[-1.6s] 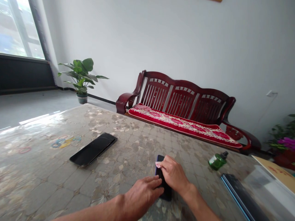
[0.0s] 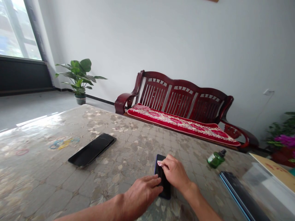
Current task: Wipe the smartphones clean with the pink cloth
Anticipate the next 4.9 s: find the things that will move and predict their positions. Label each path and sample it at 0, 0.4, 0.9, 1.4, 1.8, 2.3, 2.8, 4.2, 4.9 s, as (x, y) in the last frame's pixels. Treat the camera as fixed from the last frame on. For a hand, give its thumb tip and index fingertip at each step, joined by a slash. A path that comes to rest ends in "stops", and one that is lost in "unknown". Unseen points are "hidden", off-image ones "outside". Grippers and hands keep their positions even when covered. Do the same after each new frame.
smartphone with blue-purple edges: (162, 177) (162, 177) (162, 176) (163, 177) (162, 176) (163, 176) (163, 176) (159, 178) (164, 169)
small pink cloth: (160, 163) (158, 157) (160, 156) (162, 161) (164, 166) (165, 160) (162, 157) (159, 173) (167, 166)
left hand: (159, 194)/(161, 197) (158, 194)/(161, 197) (158, 194)/(162, 195) (157, 195)/(161, 196) (157, 194)/(163, 194) (157, 194)/(164, 193) (158, 194)/(163, 193) (156, 166)/(169, 165) (152, 169)/(154, 154)
right hand: (163, 163)/(161, 168) (161, 156)/(159, 162) (163, 155)/(160, 160) (164, 161)/(162, 165) (166, 165)/(165, 172) (167, 160)/(165, 166) (164, 157)/(162, 162) (165, 174)/(158, 174) (171, 167)/(166, 168)

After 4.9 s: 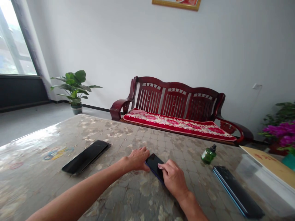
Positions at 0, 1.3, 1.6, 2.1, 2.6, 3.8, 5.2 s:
smartphone with blue-purple edges: (159, 169) (153, 168) stops
small pink cloth: (160, 166) (163, 162) (160, 162) (157, 161) (155, 161) (161, 164) (166, 163)
left hand: (147, 171)/(149, 156) (150, 178)/(151, 161) (149, 177)/(151, 159) stops
right hand: (165, 167)/(160, 169) (165, 163)/(161, 165) (163, 163)/(159, 165) (160, 162)/(156, 162) (159, 161)/(154, 162) (165, 165)/(160, 167) (169, 164)/(166, 167)

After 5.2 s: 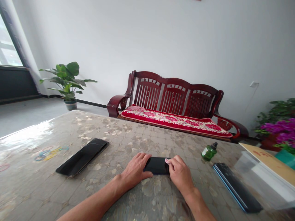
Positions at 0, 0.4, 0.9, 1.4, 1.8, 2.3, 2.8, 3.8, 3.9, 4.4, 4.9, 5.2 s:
small pink cloth: (167, 161) (162, 166) (159, 168) (157, 170) (164, 167) (160, 168) (155, 167) (157, 163) (158, 163) (160, 162) (168, 154) (160, 159)
left hand: (150, 174)/(152, 158) (150, 173)/(152, 158) (150, 174)/(153, 158) (149, 173)/(153, 158) (149, 173)/(153, 157) (149, 174)/(153, 157) (149, 174)/(153, 157) (151, 175)/(154, 162) (151, 175)/(153, 164) (151, 173)/(151, 167) (153, 163)/(147, 164) (152, 161)/(147, 164)
right hand: (171, 162)/(167, 165) (168, 166)/(164, 170) (165, 170)/(161, 174) (163, 171)/(159, 174) (169, 169)/(165, 172) (166, 169)/(163, 173) (161, 168)/(156, 170) (161, 164)/(156, 166) (163, 163)/(159, 166) (164, 162)/(161, 167) (173, 158)/(169, 156) (167, 162)/(159, 157)

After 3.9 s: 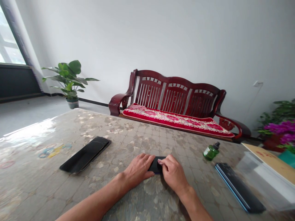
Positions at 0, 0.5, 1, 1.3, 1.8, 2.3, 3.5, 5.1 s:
smartphone with blue-purple edges: (157, 165) (157, 164) (157, 161) (157, 161) (156, 160) (156, 158) (157, 159) hidden
small pink cloth: (159, 161) (162, 161) (170, 153) (162, 158) (161, 155) (169, 150) (170, 150) (176, 153)
left hand: (153, 173)/(155, 163) (153, 172)/(153, 165) (155, 162)/(149, 163) (154, 160)/(148, 163) (153, 160)/(149, 163) (153, 161)/(150, 163) (150, 160)/(148, 161) unknown
right hand: (165, 162)/(160, 164) (166, 161)/(163, 166) (175, 157)/(171, 155) (169, 161)/(162, 156) (167, 159)/(159, 155) (174, 154)/(168, 151) (175, 153)/(169, 150) (179, 154)/(175, 157)

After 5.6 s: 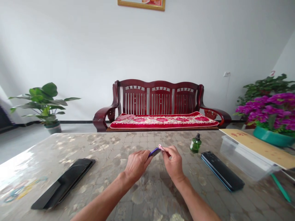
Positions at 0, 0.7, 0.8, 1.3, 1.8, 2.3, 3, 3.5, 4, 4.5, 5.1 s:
smartphone with blue-purple edges: (152, 155) (141, 160) (141, 159) (138, 159) (137, 159) (137, 161) (139, 160) (138, 160) (141, 159) (141, 160) (145, 159)
small pink cloth: (161, 147) (146, 150) (150, 149) (145, 149) (141, 151) (138, 154) (138, 156) (137, 156) (149, 147) (147, 154) (146, 154)
left hand: (151, 156)/(148, 160) (143, 158)/(142, 162) (142, 159)/(142, 162) (139, 158)/(140, 161) (140, 158)/(139, 161) (141, 158)/(138, 164) (140, 157)/(139, 161) (139, 156)/(139, 160) (139, 155)/(139, 155) (139, 160)/(138, 161) (139, 164)/(137, 168)
right hand: (164, 150)/(160, 149) (153, 153)/(146, 151) (155, 151)/(148, 150) (151, 152)/(143, 150) (149, 154)/(140, 150) (145, 158)/(136, 153) (146, 159)/(137, 156) (146, 158)/(137, 156) (153, 149)/(149, 151) (152, 154)/(147, 155) (152, 156)/(146, 155)

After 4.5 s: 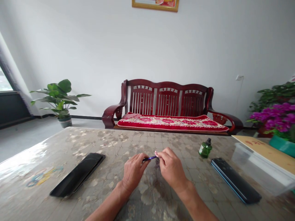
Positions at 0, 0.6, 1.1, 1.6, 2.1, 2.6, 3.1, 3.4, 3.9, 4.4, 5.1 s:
smartphone with blue-purple edges: (150, 160) (153, 159) (154, 160) (154, 160) (153, 160) (154, 161) (153, 161) (153, 160) (153, 159) (153, 158) (155, 165)
small pink cloth: (157, 154) (156, 155) (151, 159) (155, 157) (165, 150) (167, 149) (166, 150) (167, 150) (168, 150) (167, 150) (167, 156)
left hand: (148, 159)/(147, 160) (148, 163)/(146, 167) (146, 165)/(146, 167) (146, 166)/(145, 168) (147, 166)/(146, 168) (147, 166)/(146, 168) (146, 166)/(145, 168) (145, 165)/(144, 168) (144, 164)/(143, 166) (144, 164)/(143, 166) (144, 176)/(151, 172)
right hand: (162, 155)/(157, 156) (161, 157)/(155, 155) (157, 161)/(151, 160) (160, 158)/(154, 158) (168, 153)/(163, 152) (170, 151)/(166, 152) (170, 151)/(166, 151) (170, 151)/(166, 151) (170, 150)/(168, 150) (169, 150)/(167, 151) (166, 153)/(165, 155)

